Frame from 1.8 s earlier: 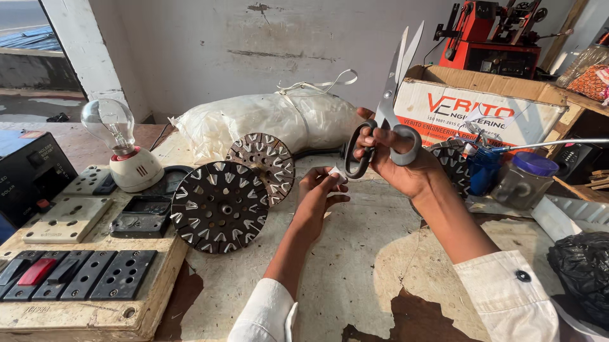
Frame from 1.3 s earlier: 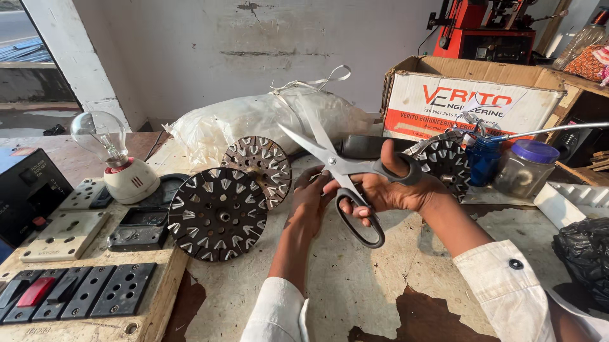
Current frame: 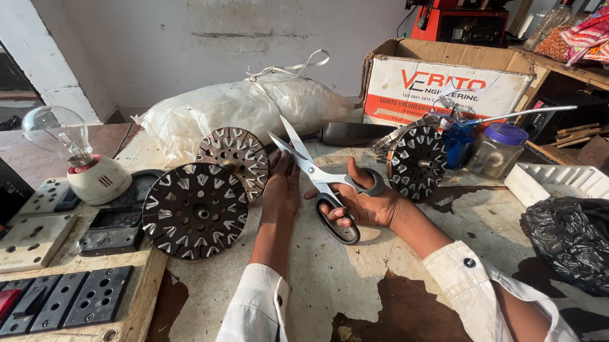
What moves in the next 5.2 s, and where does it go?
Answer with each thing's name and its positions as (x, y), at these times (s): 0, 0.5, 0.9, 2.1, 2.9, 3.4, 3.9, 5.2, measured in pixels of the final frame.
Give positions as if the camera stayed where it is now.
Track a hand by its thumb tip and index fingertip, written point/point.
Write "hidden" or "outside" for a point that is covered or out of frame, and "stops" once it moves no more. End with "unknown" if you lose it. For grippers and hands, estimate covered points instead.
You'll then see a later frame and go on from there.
left hand: (283, 154)/(283, 147) (284, 152)/(285, 142) (284, 153)/(283, 143) (283, 156)/(280, 146) (273, 158)/(278, 148) (288, 163)/(285, 151) (293, 160)/(286, 139) (294, 165)/(290, 145)
right hand: (356, 158)/(309, 197) (363, 161)/(310, 198) (360, 161)/(309, 197) (353, 155)/(306, 197) (347, 159)/(306, 198) (344, 159)/(304, 196) (343, 150)/(306, 185) (339, 164)/(304, 195)

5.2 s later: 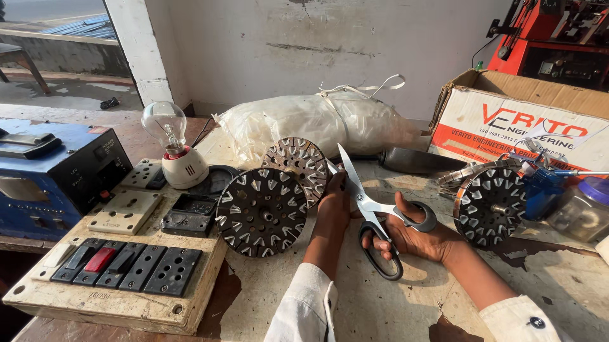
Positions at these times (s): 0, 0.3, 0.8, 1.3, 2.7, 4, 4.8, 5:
left hand: (349, 183)/(348, 162) (344, 167)/(344, 160) (345, 177)/(342, 159) (341, 166)/(344, 161) (342, 164)/(342, 161) (345, 167)/(343, 164) (338, 165)/(339, 163) (337, 164)/(338, 162)

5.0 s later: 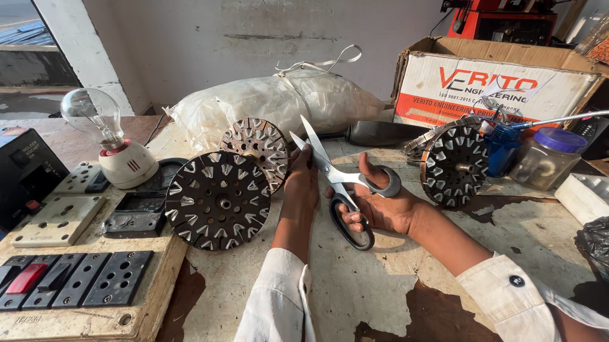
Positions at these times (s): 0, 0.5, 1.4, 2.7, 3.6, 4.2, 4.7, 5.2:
right hand: (367, 153)/(331, 196) (357, 156)/(331, 198) (361, 156)/(326, 197) (356, 159)/(328, 198) (355, 159)/(323, 198) (355, 156)/(316, 197) (359, 154)/(318, 195) (353, 157)/(319, 193)

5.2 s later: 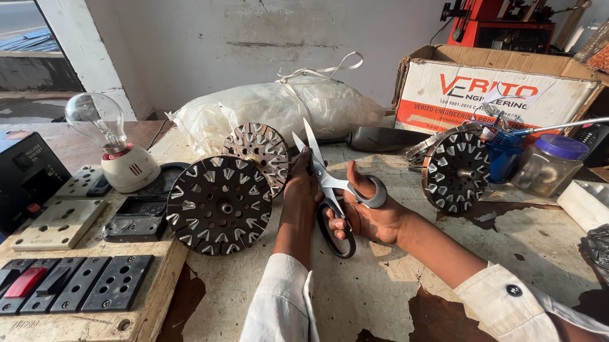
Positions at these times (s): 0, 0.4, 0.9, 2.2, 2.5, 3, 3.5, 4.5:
scissors with black and grey handles: (324, 180) (328, 179) (326, 180) (331, 177) (328, 176) (327, 178) (329, 177) (351, 167)
left hand: (305, 148)/(311, 154) (308, 149)/(313, 154) (307, 149)/(313, 153) (308, 151)/(313, 159) (308, 152)/(312, 156) (303, 149)/(307, 157) (299, 151)/(308, 155) (317, 151)/(326, 152)
right hand: (355, 162)/(320, 199) (361, 159)/(320, 201) (356, 162)/(320, 201) (357, 159)/(315, 199) (352, 164)/(320, 199) (347, 167)/(323, 196) (343, 170)/(323, 194) (356, 192)/(362, 173)

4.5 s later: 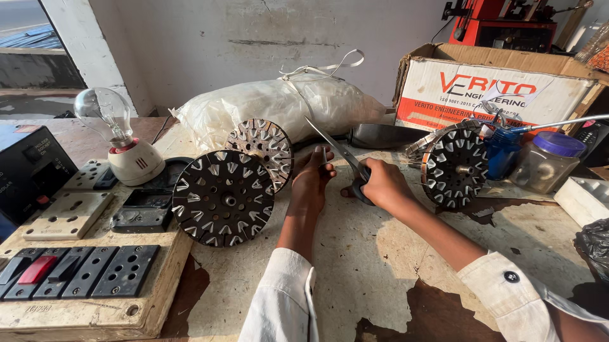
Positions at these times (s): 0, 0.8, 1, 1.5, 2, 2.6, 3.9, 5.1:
scissors with black and grey handles: (352, 163) (368, 191) stops
small white insulation paper piece: hidden (353, 156) (351, 153) (351, 159) (351, 164) (352, 169) (352, 162) (350, 165)
left hand: (318, 148)/(327, 148) (356, 156)/(357, 156) (347, 152)/(352, 151) (351, 162)/(359, 155) (343, 165)/(354, 159) (354, 173)/(332, 157) (349, 163)/(345, 158) (345, 160)/(345, 160)
right hand: (356, 188)/(363, 170) (382, 184)/(380, 162) (362, 146)/(361, 135) (359, 158)/(355, 154) (360, 162)/(357, 159) (362, 170)/(359, 165) (357, 163)/(355, 156) (357, 170)/(349, 155)

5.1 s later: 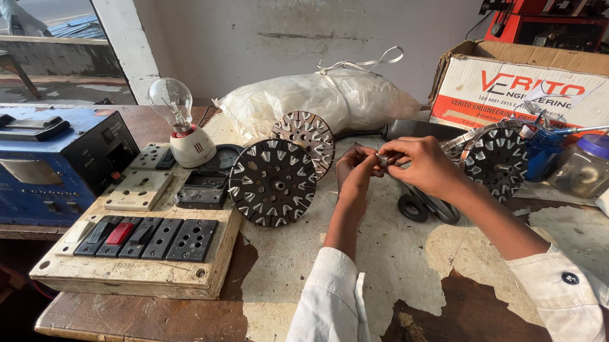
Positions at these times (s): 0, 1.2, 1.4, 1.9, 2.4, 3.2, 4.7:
small white insulation paper piece: (382, 160) (392, 149) (391, 148) (395, 143) (396, 138) (389, 147) (356, 156)
black slotted fan stator: (272, 182) (280, 184) (289, 182) (318, 209) (333, 202) (290, 190) (336, 188)
left hand: (376, 155)/(377, 155) (269, 132)/(248, 154) (305, 140)/(278, 153) (337, 217)/(338, 187) (368, 207)/(357, 183) (308, 152)/(286, 158) (331, 129)/(329, 146)
right hand: (389, 165)/(381, 151) (393, 155)/(394, 146) (391, 155)/(393, 147) (393, 150)/(396, 141) (396, 145)/(399, 137) (388, 155)/(390, 147) (360, 157)/(358, 158)

